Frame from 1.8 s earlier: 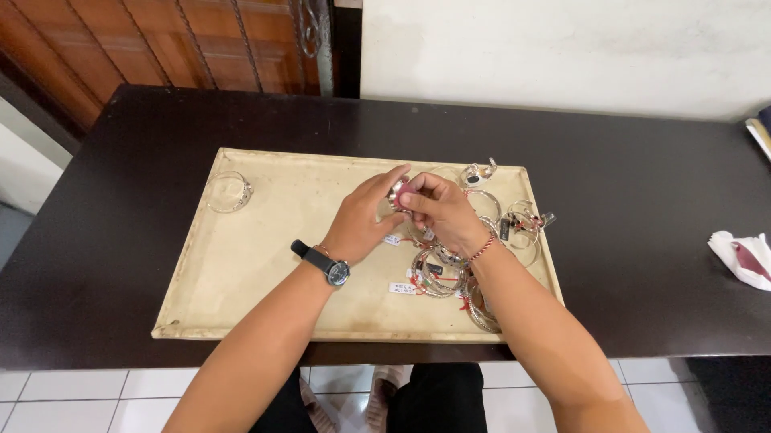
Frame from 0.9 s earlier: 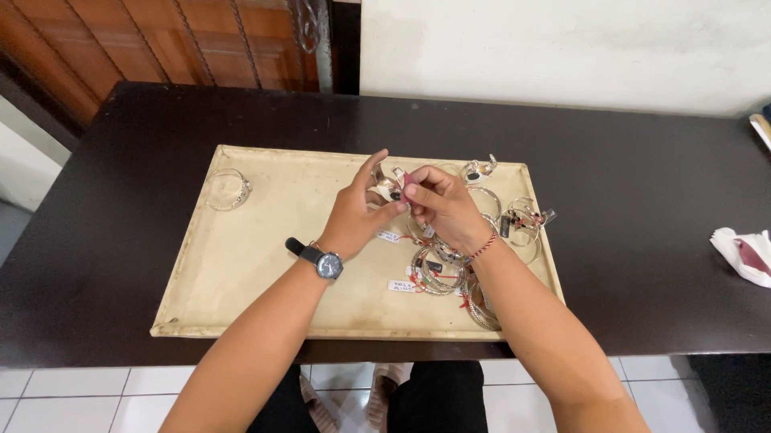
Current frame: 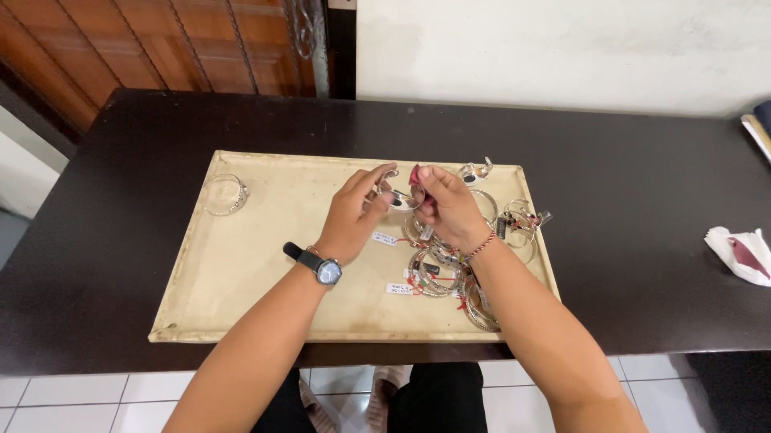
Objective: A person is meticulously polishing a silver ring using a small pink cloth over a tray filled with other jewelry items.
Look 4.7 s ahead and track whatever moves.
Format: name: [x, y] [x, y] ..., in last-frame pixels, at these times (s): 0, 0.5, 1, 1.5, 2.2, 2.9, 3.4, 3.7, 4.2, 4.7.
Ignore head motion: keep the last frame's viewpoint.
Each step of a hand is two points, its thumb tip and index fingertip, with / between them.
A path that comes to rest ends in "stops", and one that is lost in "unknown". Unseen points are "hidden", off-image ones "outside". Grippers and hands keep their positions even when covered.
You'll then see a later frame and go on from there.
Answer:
small pink polishing cloth: [416, 177] [417, 171] [408, 178] [424, 192] [416, 192] [402, 190] [403, 190] [403, 190] [402, 197] [410, 182]
left hand: [392, 190]/[393, 165] [381, 183]/[386, 184] [392, 194]/[389, 206] [413, 218]/[392, 173] [410, 218]/[398, 179] [411, 218]/[388, 166] [410, 217]/[395, 166] [411, 222]/[395, 167] [409, 220]/[399, 170] [418, 232]/[406, 180]
right hand: [421, 167]/[419, 182] [414, 178]/[414, 168] [409, 183]/[411, 174] [406, 195]/[405, 190] [402, 194]/[411, 195] [400, 191]/[409, 192] [394, 199]/[403, 198] [399, 192]/[408, 194] [392, 204]/[401, 203] [402, 184]/[417, 188]

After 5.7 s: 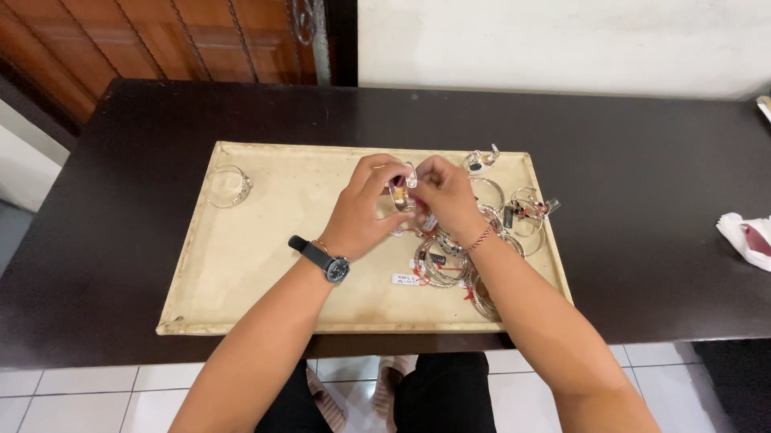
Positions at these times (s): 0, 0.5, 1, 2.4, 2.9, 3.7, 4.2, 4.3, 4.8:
silver cuff with black stone: [404, 190] [407, 191] [408, 196] [408, 195] [403, 187] [399, 174] [410, 194] stops
small pink polishing cloth: [401, 183] [414, 165] [414, 173] [417, 175] [409, 184] [413, 177] [414, 172] [419, 171] [405, 185]
left hand: [416, 214]/[408, 169] [421, 219]/[409, 168] [425, 221]/[410, 165] [420, 213]/[404, 164] [419, 214]/[407, 165] [410, 200]/[391, 147] [417, 220]/[403, 166] [422, 221]/[408, 165] [416, 220]/[416, 171]

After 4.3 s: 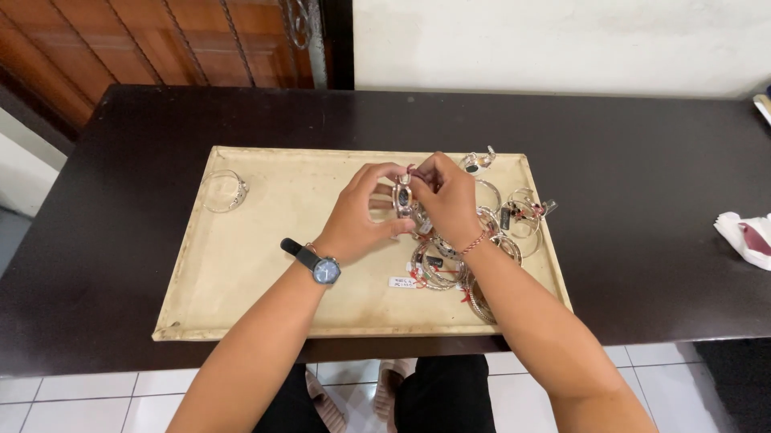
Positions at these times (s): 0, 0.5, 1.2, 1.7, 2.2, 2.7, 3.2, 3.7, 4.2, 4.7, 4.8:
small pink polishing cloth: [416, 173] [402, 188] [397, 184] [410, 179] [401, 182] [394, 186] [405, 169] stops
left hand: [418, 225]/[404, 167] [413, 223]/[411, 174] [416, 218]/[403, 170] [415, 221]/[398, 168] [412, 213]/[391, 167] [414, 213]/[401, 169] [417, 221]/[404, 172] [418, 226]/[402, 171] [410, 211]/[408, 178] stops
right hand: [413, 183]/[419, 177] [403, 175]/[415, 180] [403, 191]/[412, 187] [404, 188]/[407, 186] [398, 197]/[406, 196] [398, 193]/[404, 191] [408, 189]/[413, 182] [406, 182]/[418, 178] [407, 185]/[417, 177] [401, 182]/[415, 183] [403, 185]/[415, 185]

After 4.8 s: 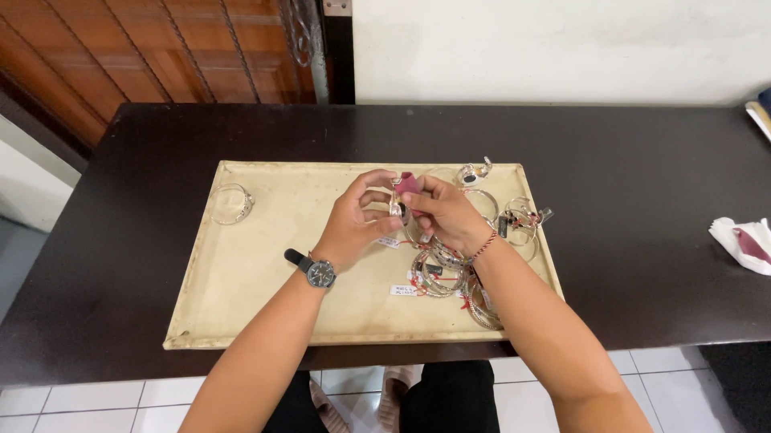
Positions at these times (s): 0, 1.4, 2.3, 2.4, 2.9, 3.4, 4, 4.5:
silver cuff with black stone: [396, 204] [379, 187] [381, 192] [380, 193] [378, 196] [381, 209] [379, 208] [387, 209]
small pink polishing cloth: [407, 185] [398, 207] [391, 209] [389, 209] [388, 200] [393, 211] [383, 213] [396, 202]
left hand: [406, 223]/[394, 174] [387, 192]/[375, 166] [389, 198]/[383, 174] [382, 192]/[384, 172] [368, 181]/[379, 167] [371, 186]/[388, 190] [373, 189]/[388, 191] [374, 205]/[379, 202]
right hand: [401, 197]/[412, 196] [404, 192]/[397, 196] [393, 218]/[389, 216] [394, 203]/[395, 207] [388, 192]/[392, 203] [390, 203]/[394, 220] [388, 213]/[391, 213] [393, 210]/[400, 204]

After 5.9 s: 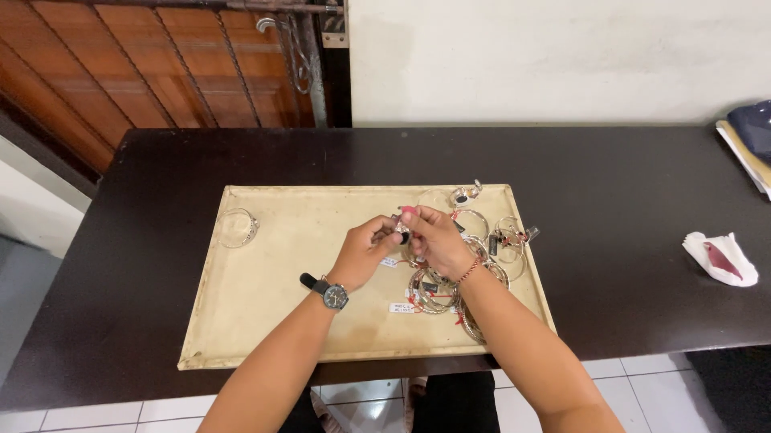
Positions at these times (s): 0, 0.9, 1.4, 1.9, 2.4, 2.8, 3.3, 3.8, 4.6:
silver cuff with black stone: [404, 231] [396, 215] [398, 244] [388, 223] [391, 229] [385, 226] [390, 242] [397, 244] [403, 241]
small pink polishing cloth: [408, 213] [399, 226] [400, 222] [398, 225] [397, 222] [395, 226] [393, 227] [398, 217] [401, 217]
left hand: [403, 234]/[400, 231] [387, 228]/[389, 223] [398, 230]/[401, 230] [389, 225]/[392, 223] [398, 231]/[397, 230] [386, 223]/[389, 224] [388, 224]/[394, 224] [392, 231]/[394, 233] [408, 246]/[403, 248]

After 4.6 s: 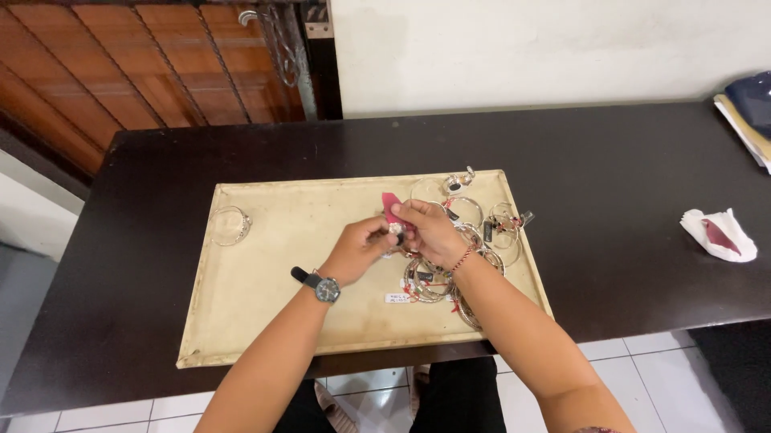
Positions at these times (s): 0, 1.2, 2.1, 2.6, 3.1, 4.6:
silver cuff with black stone: [396, 231] [375, 227] [376, 191] [378, 191] [385, 193] [372, 206]
left hand: [401, 236]/[396, 238] [388, 238]/[392, 210] [374, 227]/[383, 197] [380, 219]/[383, 197] [379, 213]/[382, 203] [382, 226]/[375, 216]
right hand: [392, 208]/[399, 218] [385, 218]/[398, 192] [382, 223]/[392, 188] [387, 220]/[391, 190] [384, 231]/[391, 185] [375, 224]/[378, 214]

